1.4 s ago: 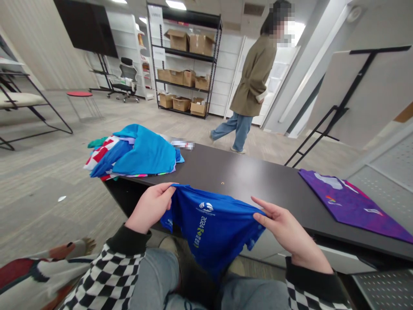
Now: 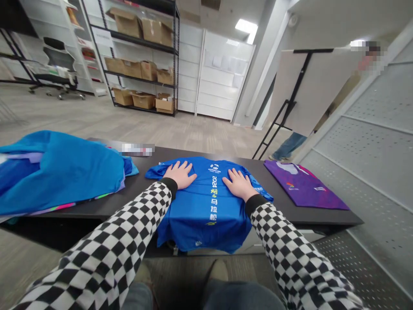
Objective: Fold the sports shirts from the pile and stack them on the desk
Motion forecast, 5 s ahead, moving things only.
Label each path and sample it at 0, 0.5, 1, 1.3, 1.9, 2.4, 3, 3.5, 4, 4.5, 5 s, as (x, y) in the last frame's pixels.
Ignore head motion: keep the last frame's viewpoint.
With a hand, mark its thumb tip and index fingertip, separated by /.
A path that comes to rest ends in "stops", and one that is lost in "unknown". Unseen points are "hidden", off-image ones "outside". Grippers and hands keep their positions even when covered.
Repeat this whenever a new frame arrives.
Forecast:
royal blue marathon T-shirt: (206, 200) (209, 200) (209, 199) (208, 199) (207, 199) (211, 199) (214, 196) (218, 194) (217, 194) (217, 195) (217, 198)
left hand: (197, 176)/(191, 166) (191, 171)/(187, 162) (183, 169)/(178, 165) (179, 167)/(177, 162) (171, 168)/(166, 162) (174, 166)/(166, 159) (189, 167)/(183, 157) (178, 165)/(178, 158) (181, 165)/(176, 159) (198, 170)/(195, 161) (202, 159)/(196, 158)
right hand: (223, 180)/(228, 172) (244, 174)/(247, 168) (253, 176)/(249, 175) (254, 177)/(252, 176) (262, 175)/(256, 172) (247, 178)/(248, 172) (248, 174)/(250, 169) (250, 172)/(250, 168) (251, 173)/(252, 168) (240, 173)/(242, 165) (236, 165)/(239, 165)

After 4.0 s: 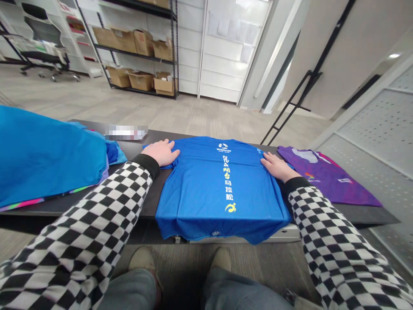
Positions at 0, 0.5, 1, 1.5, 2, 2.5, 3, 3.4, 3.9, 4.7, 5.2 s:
royal blue marathon T-shirt: (221, 183) (221, 184) (221, 187) (218, 188) (218, 190) (217, 189) (217, 189) (220, 188) (219, 188) (213, 187) (212, 188)
left hand: (179, 150)/(173, 143) (199, 156)/(196, 145) (203, 143)/(197, 142) (213, 145)/(205, 138) (213, 146)/(208, 138) (214, 143)/(210, 134) (214, 148)/(210, 139) (214, 148)/(210, 139) (214, 148)/(209, 138) (221, 149)/(215, 140) (226, 152)/(219, 143)
right hand: (261, 159)/(262, 154) (248, 159)/(250, 151) (244, 151)/(247, 151) (232, 150)/(234, 144) (229, 147)/(232, 140) (232, 143)/(234, 139) (224, 147)/(229, 140) (236, 149)/(238, 142) (242, 151)/(241, 146) (254, 157)/(248, 152) (255, 157)/(248, 150)

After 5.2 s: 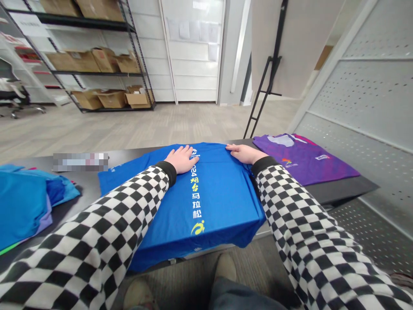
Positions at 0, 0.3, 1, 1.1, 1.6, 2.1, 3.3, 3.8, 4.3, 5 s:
left hand: (199, 157)/(192, 148) (214, 155)/(210, 148) (244, 191)/(240, 173) (259, 226)/(261, 201) (231, 160)/(228, 150) (227, 160)/(222, 149) (219, 150)/(215, 144) (242, 173)/(237, 159) (169, 246)/(183, 214) (99, 279)/(118, 248)

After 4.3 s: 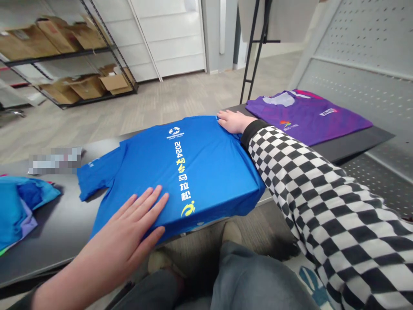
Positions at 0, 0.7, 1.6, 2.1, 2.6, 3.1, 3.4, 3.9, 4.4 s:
left hand: (161, 231)/(171, 198) (97, 268)/(105, 241) (106, 262)/(114, 234) (106, 260)/(114, 235) (104, 262)/(114, 236) (75, 227)/(88, 203) (85, 209)/(97, 193) (107, 178)/(115, 165) (109, 177)/(113, 167)
right hand: (218, 122)/(215, 117) (223, 121)/(219, 117) (280, 180)/(262, 162) (284, 191)/(259, 165) (246, 158)/(238, 149) (237, 148)/(236, 140) (237, 148)/(238, 139) stops

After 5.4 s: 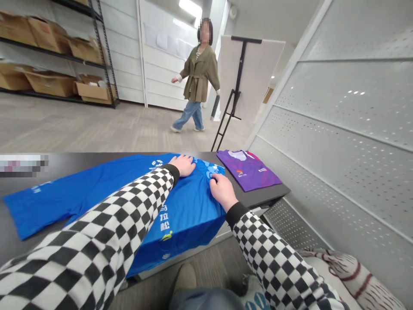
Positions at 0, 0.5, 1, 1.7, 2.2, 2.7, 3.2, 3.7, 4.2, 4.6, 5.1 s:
royal blue marathon T-shirt: (165, 202) (170, 211) (139, 221) stops
left hand: (195, 164)/(194, 159) (189, 161)/(187, 150) unknown
right hand: (213, 180)/(209, 178) (211, 180)/(208, 180) (212, 180)/(209, 179) (109, 261)/(113, 251) (98, 282)/(106, 261) (104, 283)/(104, 247) (108, 269)/(119, 239) (103, 274)/(112, 247) (90, 288)/(107, 249) (91, 292)/(111, 249) (111, 269)/(122, 247)

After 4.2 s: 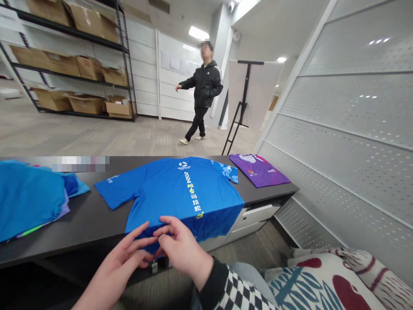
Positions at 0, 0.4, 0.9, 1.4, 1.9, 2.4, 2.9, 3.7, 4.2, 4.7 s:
left hand: (147, 246)/(146, 226) (142, 253)/(145, 223) (138, 246)/(143, 225) (139, 245)/(140, 220) (139, 244)/(133, 218) (134, 242)/(126, 219) (144, 255)/(148, 220) (142, 254)/(144, 222) (141, 254)/(142, 223) (144, 250)/(142, 222)
right hand: (154, 240)/(158, 220) (157, 240)/(160, 220) (167, 227)/(167, 219) (168, 229)/(170, 215) (167, 229)/(170, 216) (170, 226)/(173, 214) (155, 255)/(159, 218) (175, 238)/(181, 206) (197, 228)/(202, 201) (223, 214)/(231, 196)

